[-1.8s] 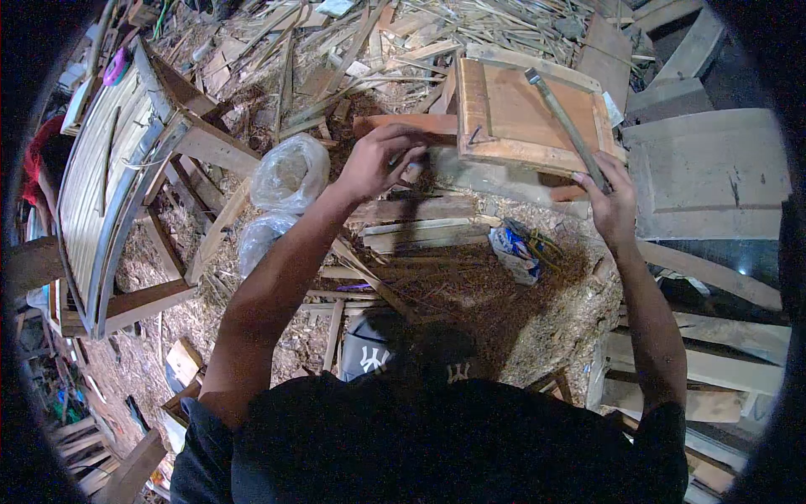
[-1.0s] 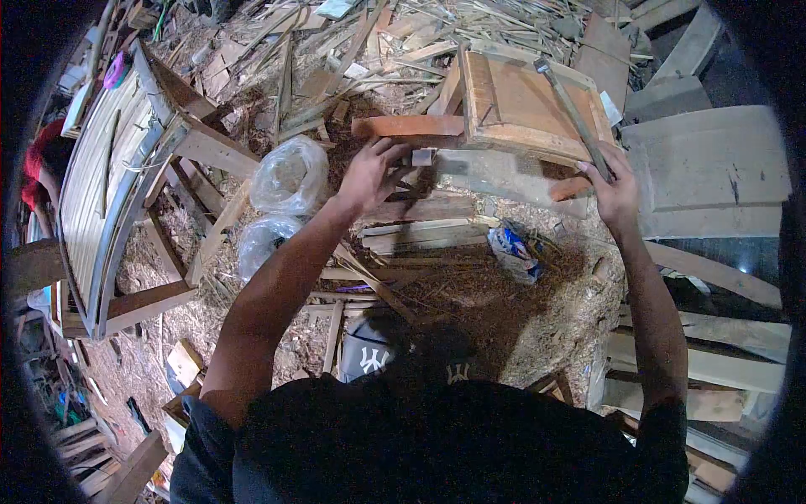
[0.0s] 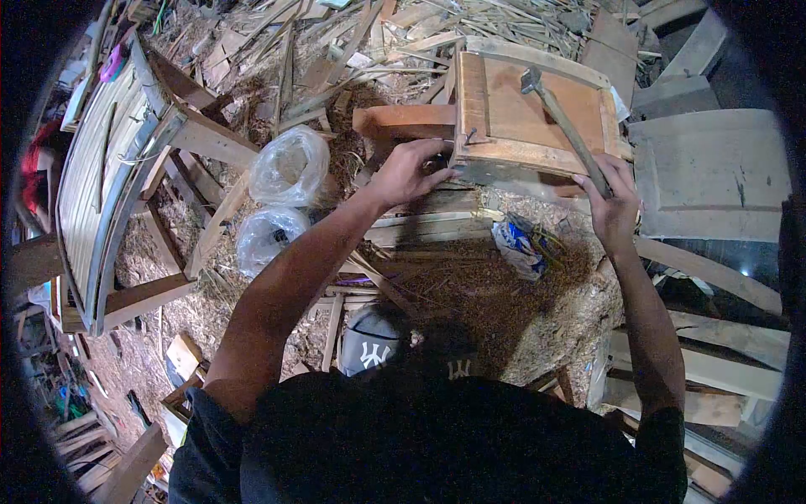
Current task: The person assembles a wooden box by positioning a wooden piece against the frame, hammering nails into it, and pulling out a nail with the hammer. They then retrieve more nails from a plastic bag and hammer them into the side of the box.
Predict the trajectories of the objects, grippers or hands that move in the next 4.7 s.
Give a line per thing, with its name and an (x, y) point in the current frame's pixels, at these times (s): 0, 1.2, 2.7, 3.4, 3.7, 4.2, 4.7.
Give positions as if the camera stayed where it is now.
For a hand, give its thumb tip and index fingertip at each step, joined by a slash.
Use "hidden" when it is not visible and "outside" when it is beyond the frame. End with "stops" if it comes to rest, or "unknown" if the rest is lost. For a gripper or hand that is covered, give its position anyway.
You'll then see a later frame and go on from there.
left hand: (457, 170)/(452, 145) (457, 159)/(456, 97) (462, 158)/(467, 109) (475, 154)/(474, 139) (474, 162)/(483, 131) (436, 79)/(434, 63) (474, 33)/(474, 52)

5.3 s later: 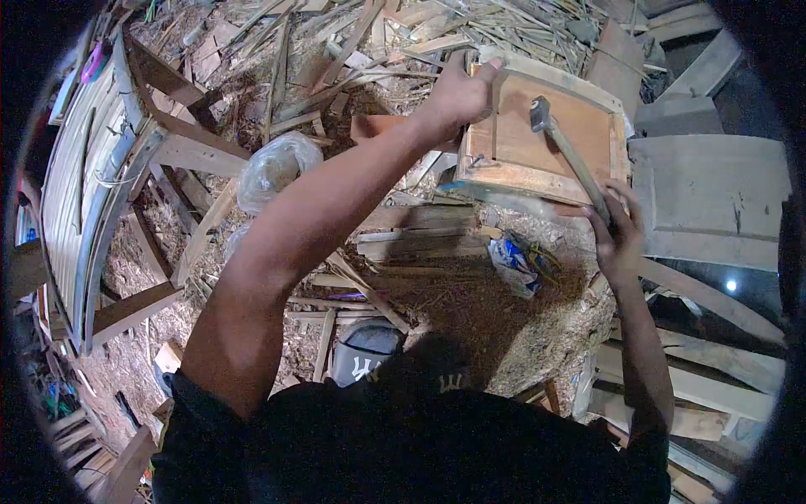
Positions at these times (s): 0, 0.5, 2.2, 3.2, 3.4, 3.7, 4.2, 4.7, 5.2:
hammer with wooden handle: (572, 159) (550, 200) (555, 211) (543, 219) (733, 197) (555, 215) (562, 212) (599, 185) (634, 172)
right hand: (596, 206)/(603, 184) (575, 264)/(571, 255) (597, 261)/(595, 254) (584, 264)/(593, 261) (670, 243)/(659, 238) (583, 267)/(586, 257) (582, 275)/(582, 262) (600, 259)/(597, 249) (618, 258)/(619, 245)

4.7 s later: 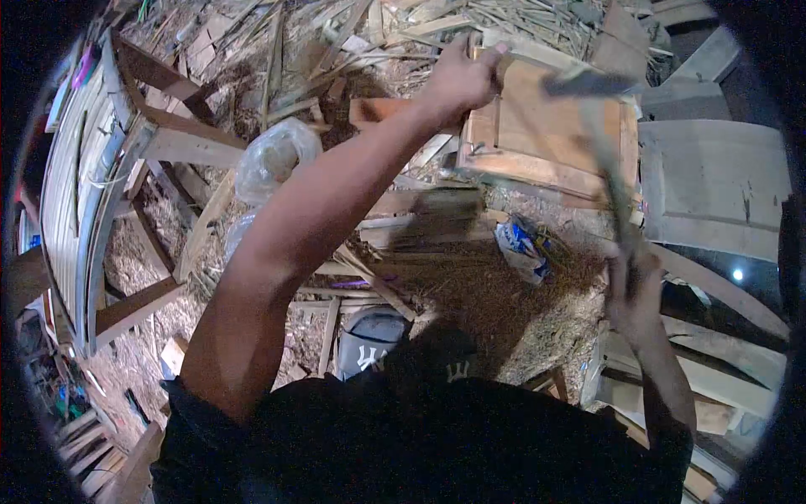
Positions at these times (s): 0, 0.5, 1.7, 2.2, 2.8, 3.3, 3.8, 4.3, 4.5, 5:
hammer with wooden handle: (609, 166) (646, 154) (551, 193) (549, 201) (727, 154) (759, 215) (753, 212) (738, 203) (575, 143) (582, 118)
left hand: (504, 45)/(473, 37) (509, 43)/(471, 35) (508, 45)/(484, 41) (509, 47)/(475, 40) (507, 47)/(474, 41) (509, 46)/(480, 40) (509, 44)/(472, 40) (509, 45)/(480, 39) (506, 45)/(478, 40) (500, 69)/(481, 42)
right hand: (611, 244)/(608, 233) (630, 243)/(631, 230) (603, 255)/(606, 237) (588, 255)/(591, 246) (675, 235)/(668, 221) (709, 254)/(702, 230) (679, 239)/(664, 226) (660, 240)/(646, 238) (592, 207)/(599, 186) (599, 173)/(604, 152)

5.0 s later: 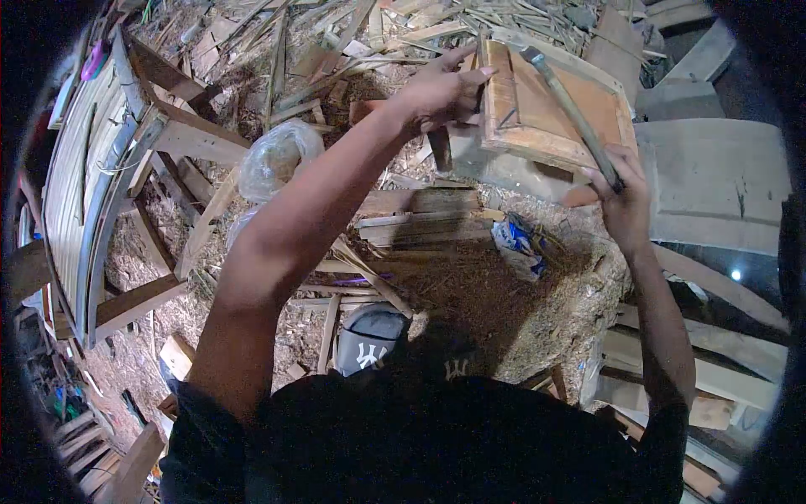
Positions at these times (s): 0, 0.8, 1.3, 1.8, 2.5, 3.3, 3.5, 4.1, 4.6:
wooden box frame with panel and legs: (554, 106) (585, 60) (594, 51) (606, 72) (616, 100) (613, 106) (612, 106) (607, 107) (602, 123)
hammer with wooden handle: (573, 116) (654, 61) (661, 57) (675, 86) (683, 106) (683, 113) (682, 114) (676, 120) (623, 139)
left hand: (493, 71)/(476, 46) (534, 9)/(516, 2) (546, 2)/(524, 1) (584, 31)/(547, 14) (607, 58)/(570, 39) (609, 67)/(576, 31) (610, 69)/(583, 42) (600, 71)/(561, 43) (585, 91)/(557, 46)
right hand: (591, 168)/(595, 148) (645, 107)/(643, 94) (652, 96)/(647, 92) (666, 119)/(660, 113) (670, 145)/(663, 127) (667, 152)/(664, 135) (667, 153)/(662, 137) (662, 160)/(658, 146) (642, 189)/(645, 169)

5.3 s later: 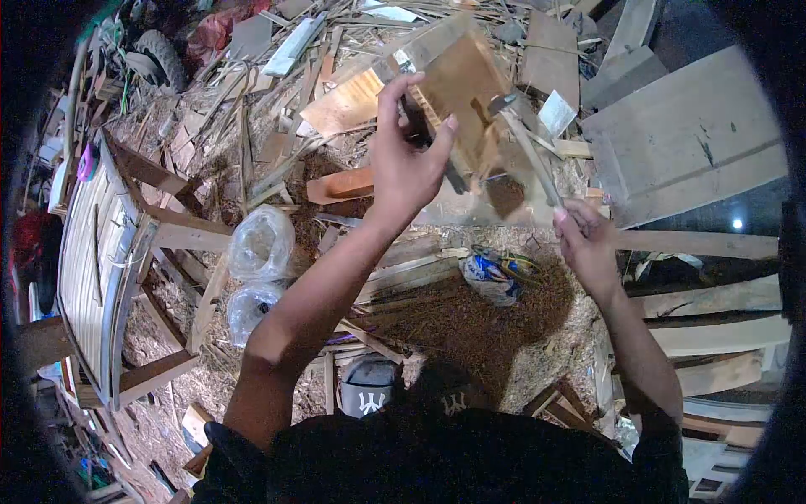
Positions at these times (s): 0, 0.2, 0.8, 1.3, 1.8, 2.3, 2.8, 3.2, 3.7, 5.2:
wooden box frame with panel and legs: (456, 98) (448, 104) (473, 149) (461, 168) (460, 171) (461, 174) (451, 177) (449, 167) (413, 132) (422, 141)
hammer with wooden handle: (531, 154) (538, 179) (511, 290) (473, 297) (479, 299) (496, 283) (494, 278) (452, 307) (516, 284) (533, 279)
long metal nail: (484, 131) (484, 131) hidden hidden hidden hidden hidden hidden hidden (435, 216)
left hand: (458, 123)/(424, 82) (444, 136)/(409, 95) (451, 216)/(428, 186) (432, 226)/(397, 207) (429, 231)/(419, 229) (429, 229)/(416, 232) (424, 224)/(409, 227) (433, 205)/(420, 200) (394, 130)/(390, 142) (393, 143)/(387, 155)
right hand: (555, 211)/(552, 206) (556, 241)/(549, 234) (529, 338)/(527, 333) (483, 335)/(485, 326) (489, 329)/(497, 310) (500, 333)/(507, 325) (496, 331)/(502, 315) (489, 350)/(492, 325) (518, 296)/(525, 289) (450, 221)/(449, 214)

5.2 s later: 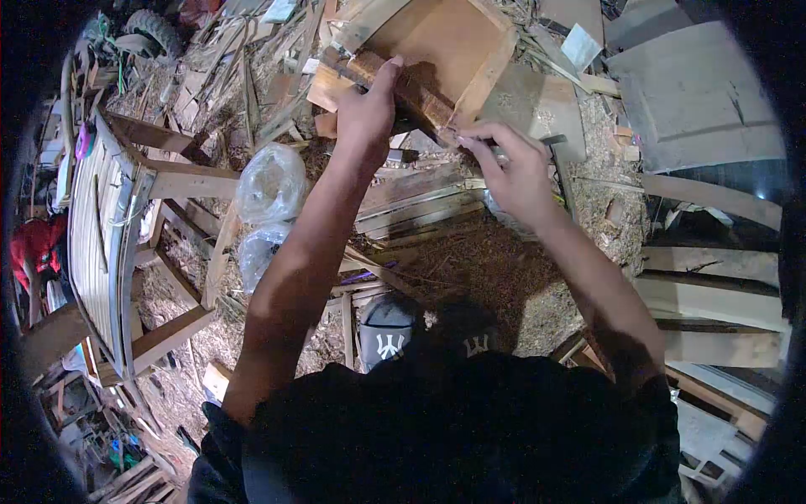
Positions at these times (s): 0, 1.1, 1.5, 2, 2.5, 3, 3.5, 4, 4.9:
wooden box frame with panel and legs: (435, 57) (444, 74) (452, 61) (532, 69) (514, 72) (503, 73) (494, 62) (500, 68) (495, 56)
long metal nail: (453, 130) (514, 153) hidden hidden hidden hidden hidden hidden hidden
small grey metal block: (401, 155) (401, 155) (401, 155) (401, 155) (401, 155) (401, 155) (401, 155) (379, 152) (373, 153)
left hand: (402, 58)/(397, 74) (419, 86)/(415, 92) (396, 63)/(407, 70) (461, 31)/(476, 49) (442, 39)/(452, 54) (361, 76)/(370, 94) (355, 166)/(358, 146) (364, 156)/(361, 153) (391, 159)/(391, 146)
right hand: (470, 139)/(469, 131) (522, 133)/(518, 126) (507, 112)/(497, 114) (563, 87)/(544, 81) (540, 126)/(552, 101) (539, 124)/(525, 88) (540, 113)/(522, 79) (544, 118)/(524, 86) (544, 103)/(524, 70)

